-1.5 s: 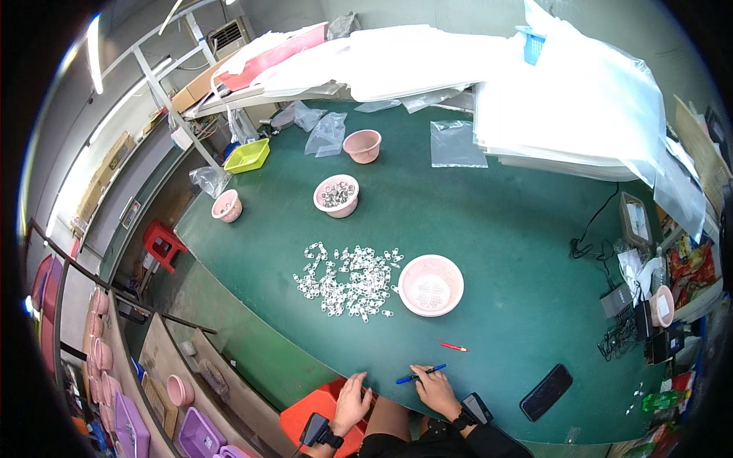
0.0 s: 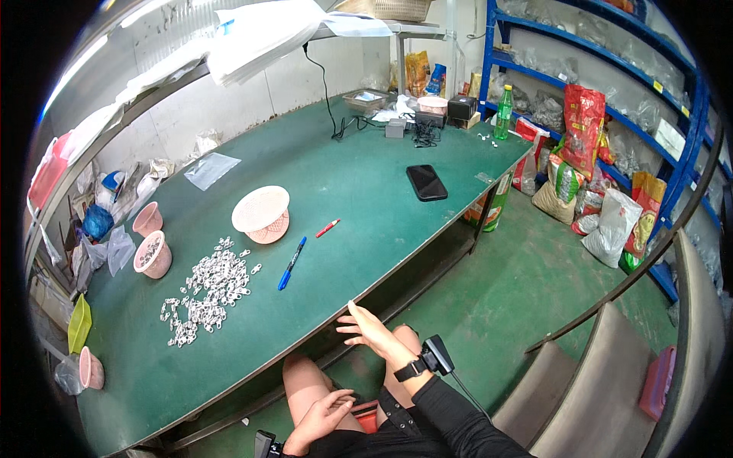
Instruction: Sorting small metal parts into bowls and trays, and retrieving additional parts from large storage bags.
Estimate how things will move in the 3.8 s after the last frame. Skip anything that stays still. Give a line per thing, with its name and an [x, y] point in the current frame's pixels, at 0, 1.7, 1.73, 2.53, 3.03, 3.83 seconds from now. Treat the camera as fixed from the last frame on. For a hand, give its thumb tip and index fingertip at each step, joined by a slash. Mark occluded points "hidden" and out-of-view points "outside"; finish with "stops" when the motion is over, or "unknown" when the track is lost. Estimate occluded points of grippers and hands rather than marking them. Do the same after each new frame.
small dark metal parts: hidden hidden hidden [312, 400] [261, 403] [94, 335]
left hand: [345, 405]/[348, 396] [261, 366]/[277, 359] [263, 365]/[278, 358] [312, 400]/[316, 396] [262, 395]/[263, 389] [95, 323]/[101, 322]
right hand: [351, 305]/[347, 307] [367, 294]/[363, 303] [369, 293]/[365, 302] [371, 273]/[370, 284] [369, 281]/[367, 283] [390, 312]/[397, 332]

